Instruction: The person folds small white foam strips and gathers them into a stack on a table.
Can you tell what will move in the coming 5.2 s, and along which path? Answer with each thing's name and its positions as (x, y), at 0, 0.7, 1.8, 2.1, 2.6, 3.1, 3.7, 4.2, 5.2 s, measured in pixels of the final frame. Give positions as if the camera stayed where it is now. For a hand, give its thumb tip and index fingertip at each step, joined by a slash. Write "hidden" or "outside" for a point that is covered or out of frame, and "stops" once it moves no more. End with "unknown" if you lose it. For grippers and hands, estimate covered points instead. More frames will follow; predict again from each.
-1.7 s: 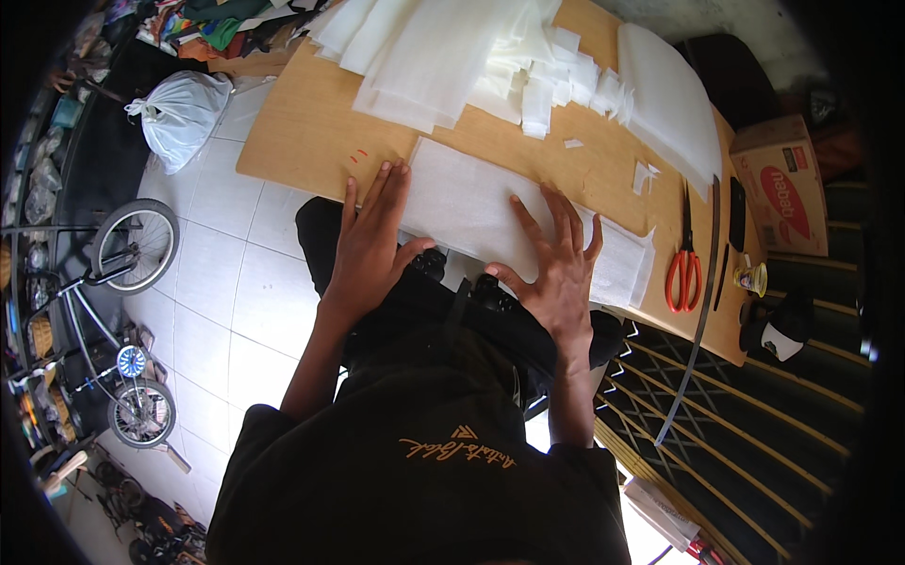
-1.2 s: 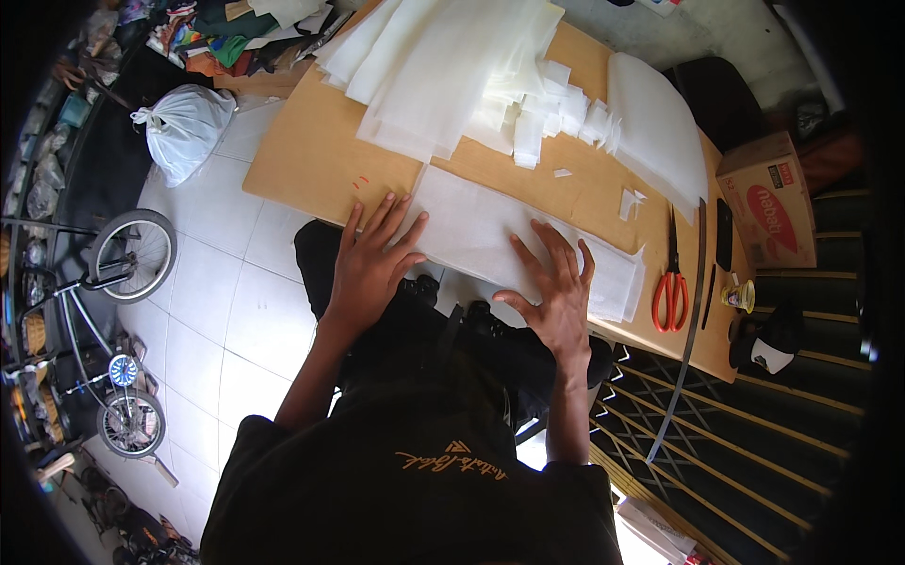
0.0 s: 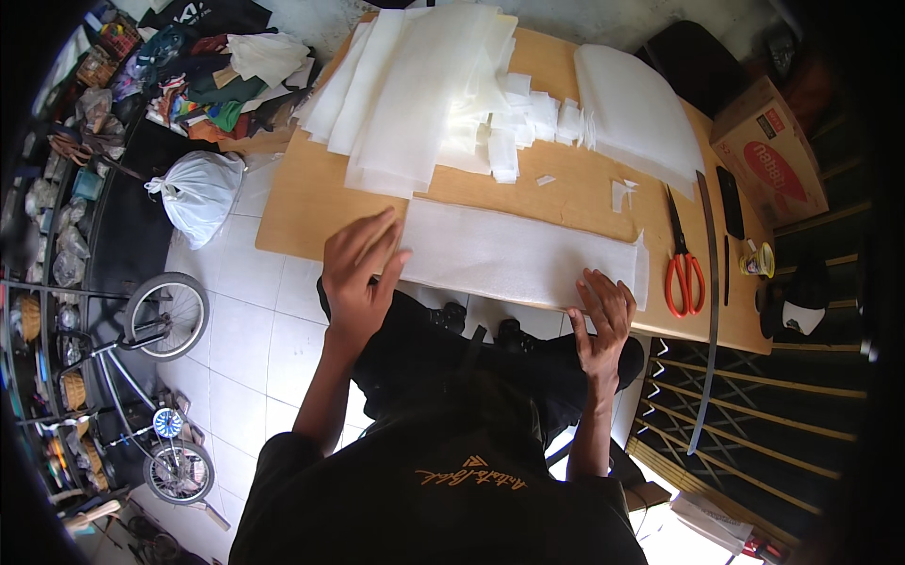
white foam strip: (400, 106) (412, 92) (525, 325) (524, 404) (520, 282) (520, 257) (518, 257) (534, 254) (534, 254)
white foam strip: hidden hidden (403, 108) (403, 108) (403, 108) (403, 108) (403, 108) (403, 108) (470, 181)
left hand: (409, 260)/(397, 221) (441, 118)/(405, 105) (431, 298)/(456, 278) (408, 377)/(441, 375) (400, 258)/(399, 240) (407, 239)/(391, 215) (418, 245)/(404, 216) (423, 151)/(391, 125) (386, 205)/(393, 182)
right hand: (568, 307)/(576, 282) (551, 283)/(557, 258) (633, 306)/(627, 207) (633, 331)/(608, 239) (650, 282)/(648, 277) (618, 268)/(653, 258) (543, 268)/(572, 235) (537, 266)/(559, 234) (545, 261)/(582, 222)

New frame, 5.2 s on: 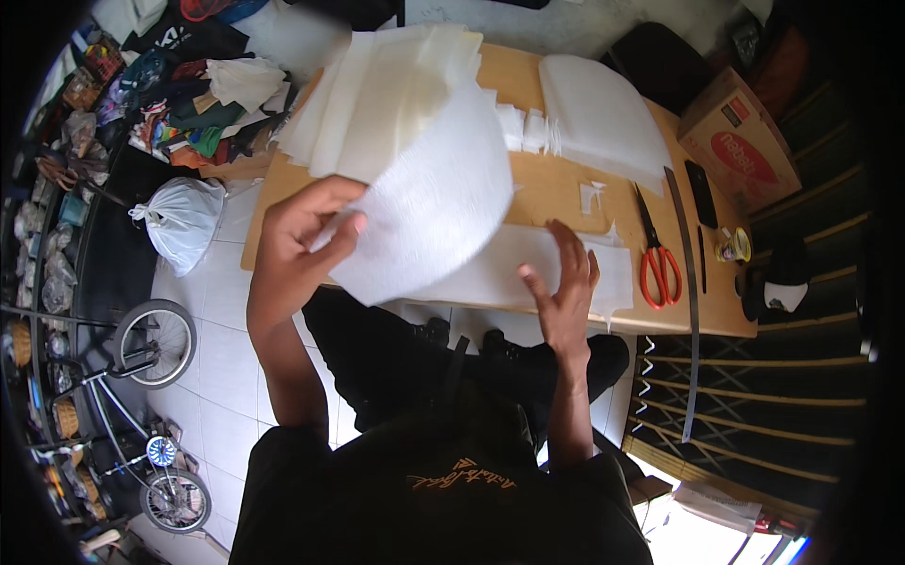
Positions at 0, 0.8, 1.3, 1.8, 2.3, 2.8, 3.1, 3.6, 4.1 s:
white foam strip: (436, 191) (520, 304) (508, 266) (497, 261) stops
white foam strip: hidden (374, 129) (374, 129) (374, 129) (372, 120) (327, 114) (291, 128) (344, 273) (390, 199)
white foam strip: hidden hidden hidden hidden hidden (376, 119) (376, 119) (363, 167) (634, 176)
left hand: (362, 220)/(368, 199) (407, 280)/(407, 247) (401, 240)/(392, 224) (404, 192)/(374, 166) (378, 178)/(367, 156) (289, 155)/(282, 128) (249, 195)/(240, 164) (307, 260)/(303, 235) (258, 262)/(249, 248)
right hand: (518, 266)/(551, 226) (615, 280)/(637, 258) (611, 266)/(632, 253) (545, 271)/(568, 238) (473, 288)/(495, 234) (471, 289)/(499, 233) (459, 244)/(486, 186) (406, 221)/(371, 190) (664, 192)/(655, 185)

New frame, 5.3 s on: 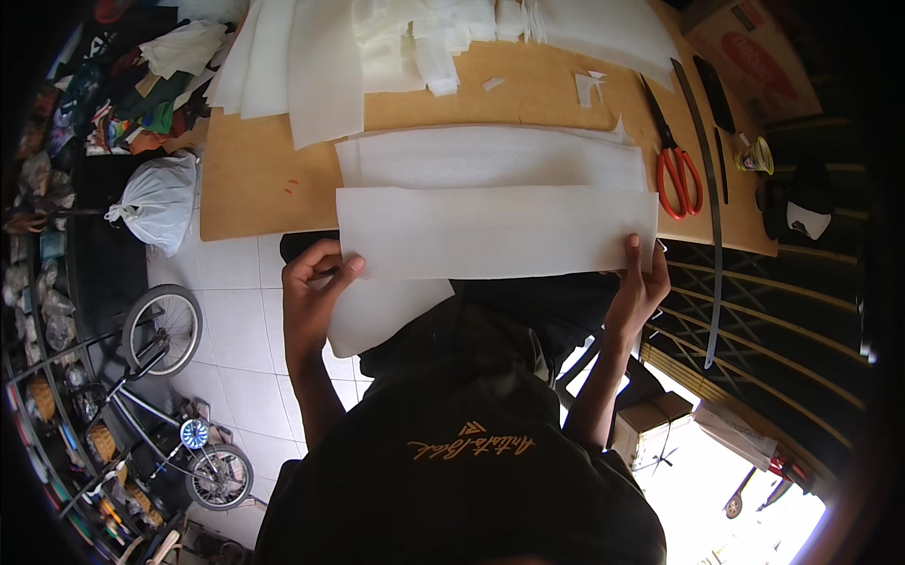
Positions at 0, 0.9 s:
white foam strip: (385, 311) (378, 261)
white foam strip: (498, 232) (496, 175)
left hand: (361, 258)/(355, 260) (358, 199)/(332, 204)
right hand: (632, 233)/(629, 228) (626, 178)/(653, 172)

